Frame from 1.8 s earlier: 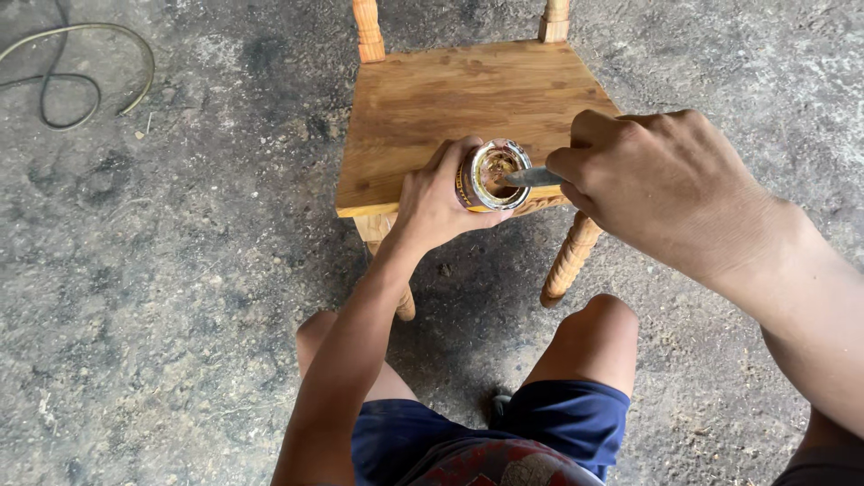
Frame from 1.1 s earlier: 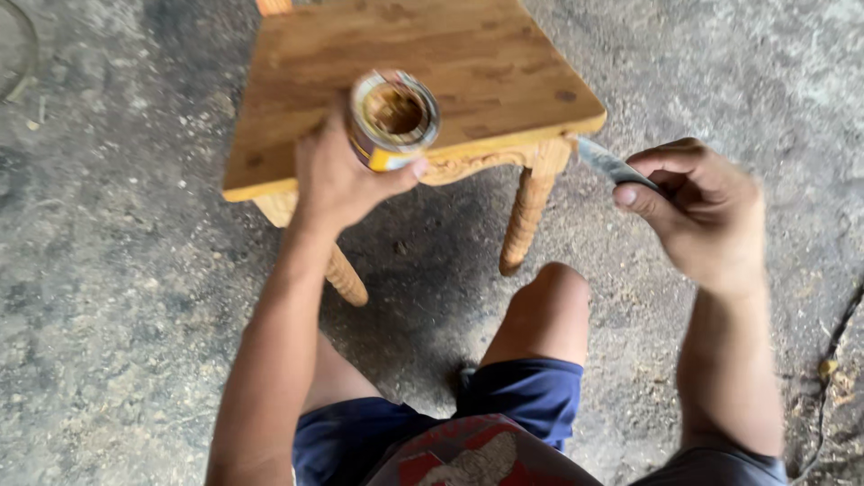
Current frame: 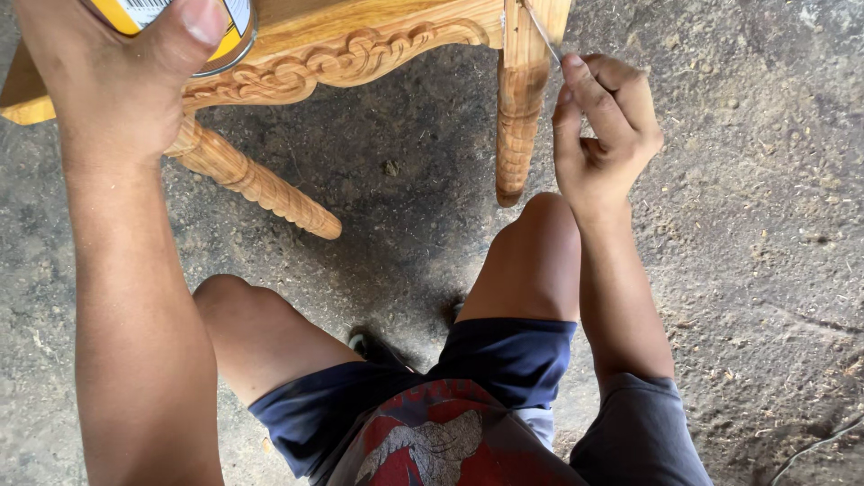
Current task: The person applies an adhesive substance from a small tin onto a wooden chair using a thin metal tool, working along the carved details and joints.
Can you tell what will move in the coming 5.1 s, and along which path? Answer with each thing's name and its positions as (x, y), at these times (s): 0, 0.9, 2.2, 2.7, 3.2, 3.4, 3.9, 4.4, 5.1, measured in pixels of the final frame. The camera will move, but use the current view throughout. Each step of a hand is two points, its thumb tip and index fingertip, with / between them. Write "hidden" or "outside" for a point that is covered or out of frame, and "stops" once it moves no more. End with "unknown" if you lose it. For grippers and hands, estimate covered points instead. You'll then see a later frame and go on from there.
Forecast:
thin metal knife with black handle: (551, 49) (589, 48) (572, 39) (583, 28) (576, 72) (563, 79) (563, 76) (566, 76) (574, 69)
left hand: (207, 39)/outside (208, 29)/outside (205, 52)/(187, 14) (210, 50)/(188, 14) (205, 50)/(184, 11) (198, 55)/(178, 15) (198, 55)/(180, 4) (207, 49)/outside (231, 63)/outside
right hand: (575, 87)/(568, 61) (589, 63)/(581, 42) (587, 63)/(562, 37) (602, 59)/(575, 35) (575, 86)/(558, 64) (573, 94)/(561, 71) (574, 95)/(556, 64) (578, 97)/(562, 68) (587, 109)/(572, 77)

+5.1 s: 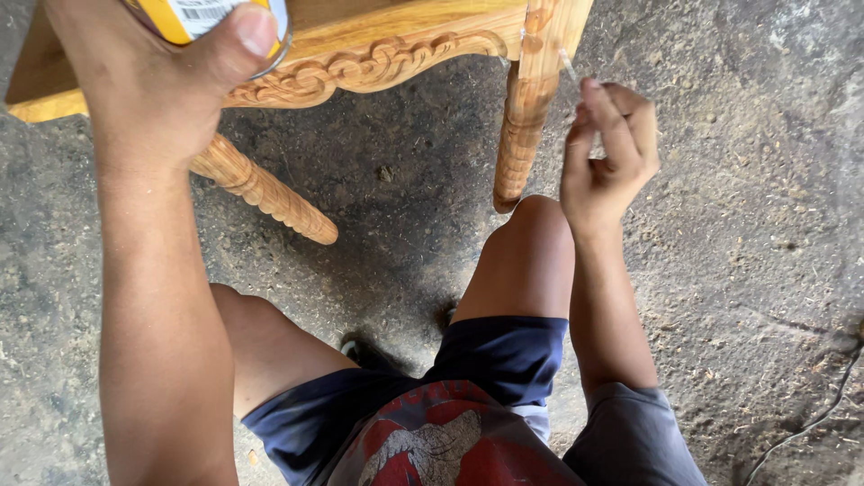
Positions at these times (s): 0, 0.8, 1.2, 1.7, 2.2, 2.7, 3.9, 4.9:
small open tin with yellow label: (213, 27) (255, 51) (235, 36) outside (213, 45) (237, 71) (437, 255) (514, 357)
thin metal knife with black handle: (574, 76) (266, 38) (377, 48) outside (516, 30) (576, 34) hidden hidden
left hand: (254, 65)/outside (296, 104)/(207, 3) (271, 88)/outside (206, 2)/outside (252, 76)/(217, 12) (270, 114)/(229, 29) (442, 317)/(448, 207) (511, 411)/(530, 307)
right hand: (586, 114)/(573, 83) (339, 65)/(266, 34) (399, 68)/(401, 39) outside (468, 44)/(509, 10) (547, 45)/(586, 23) unknown

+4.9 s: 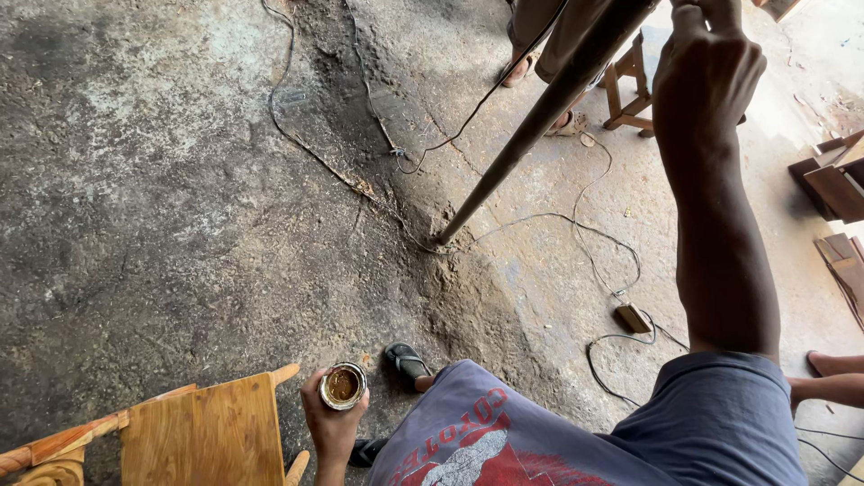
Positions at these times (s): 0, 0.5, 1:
small open tin with yellow label: (343, 386) (335, 395) (281, 463)
thin metal knife with black handle: hidden outside (501, 276)
left hand: (365, 393)/(324, 373) (362, 399)/(316, 380) (312, 463)/(268, 448)
right hand: (704, 13)/(683, 11) (708, 21)/(699, 13) (507, 281)/(498, 270)

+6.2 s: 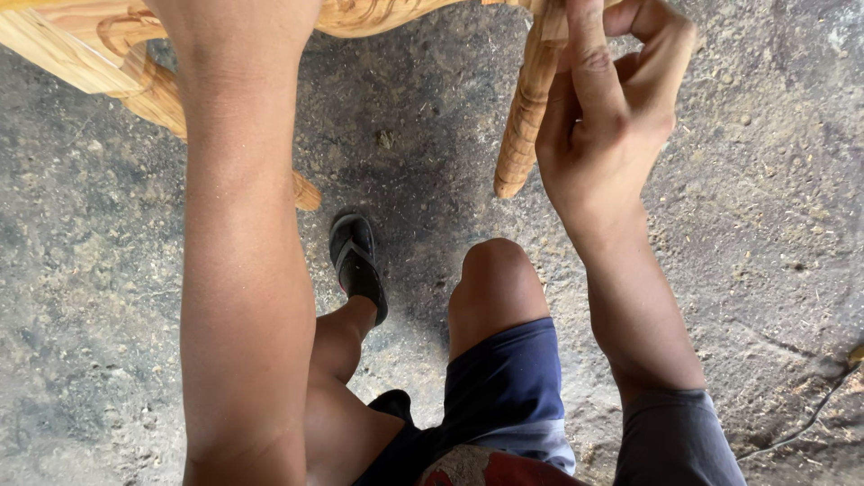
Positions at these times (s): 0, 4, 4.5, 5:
thin metal knife with black handle: hidden (664, 24) (670, 10) (582, 55)
right hand: (586, 53)/outside (633, 35)/(586, 5) (633, 15)/outside (594, 62)/(576, 53)

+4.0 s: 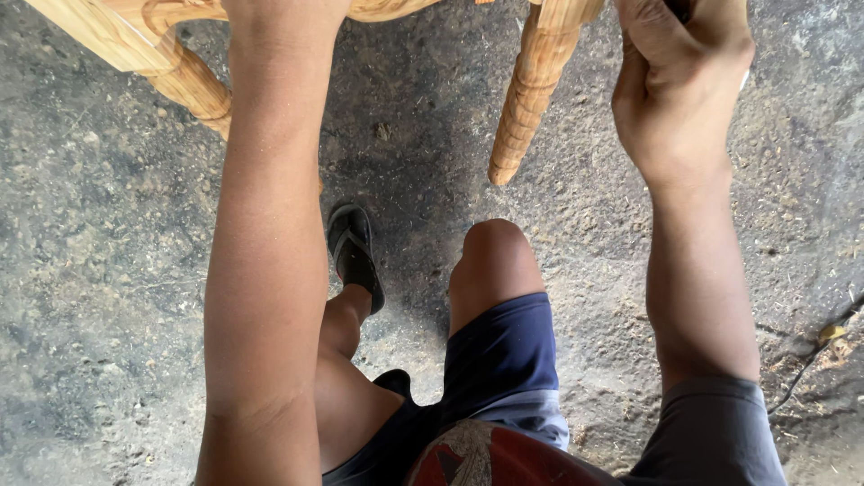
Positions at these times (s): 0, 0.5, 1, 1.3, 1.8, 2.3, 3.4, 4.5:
small open tin with yellow label: hidden hidden hidden outside outside outside outside (393, 6)
thin metal knife with black handle: (686, 8) outside (599, 43) (584, 64) (559, 40) (475, 42) (509, 2) outside
right hand: (653, 21)/outside (652, 2)/outside (610, 50)/(594, 40) (569, 71)/(559, 55) (613, 64)/(584, 36) (500, 68)/(470, 39) outside outside

